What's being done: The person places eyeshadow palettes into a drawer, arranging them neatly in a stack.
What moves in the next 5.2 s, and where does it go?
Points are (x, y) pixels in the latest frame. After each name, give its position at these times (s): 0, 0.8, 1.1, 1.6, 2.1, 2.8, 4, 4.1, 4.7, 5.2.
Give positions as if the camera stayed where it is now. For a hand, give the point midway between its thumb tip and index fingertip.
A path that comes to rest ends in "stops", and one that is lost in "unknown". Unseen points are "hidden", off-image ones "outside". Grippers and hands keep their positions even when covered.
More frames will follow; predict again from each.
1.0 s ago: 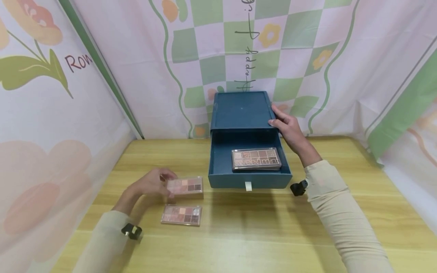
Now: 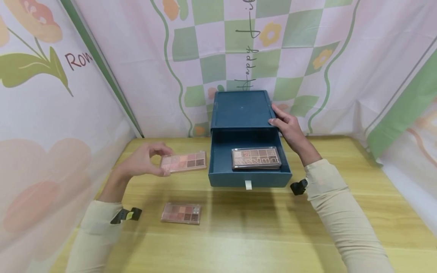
pink eyeshadow palette in clear case: (184, 162) (221, 151) (241, 151) (258, 156) stops
left hand: (180, 165) (217, 155) (237, 155) (256, 158) (255, 157) (229, 149) (181, 200) (180, 204) (183, 214) (182, 216)

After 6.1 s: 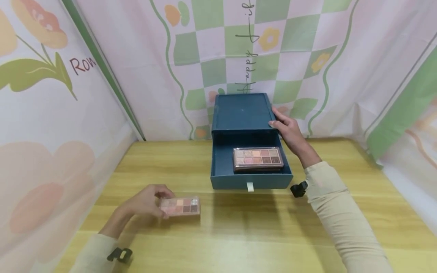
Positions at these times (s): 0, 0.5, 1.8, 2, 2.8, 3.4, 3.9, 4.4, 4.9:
pink eyeshadow palette in clear case: (180, 206) (176, 192) (188, 157) (196, 152) (246, 156) (262, 157) stops
left hand: (180, 208) (175, 195) (184, 160) (193, 155) (244, 156) (260, 157) (259, 158) (248, 147) (232, 175)

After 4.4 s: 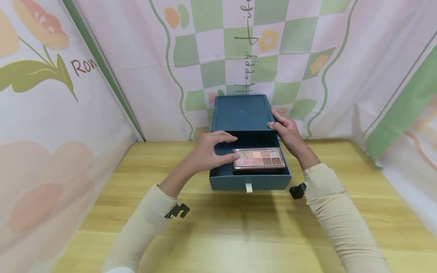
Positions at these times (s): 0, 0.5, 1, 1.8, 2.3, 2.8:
pink eyeshadow palette in clear case: (259, 158) (259, 158) (259, 158) (259, 158) (256, 147) hidden
dark blue drawer with white pull tab: (249, 165) (249, 165) (249, 165) (249, 164) (247, 153) (245, 143)
left hand: (246, 148) (230, 175) (268, 204) (269, 187) (266, 174) (263, 151)

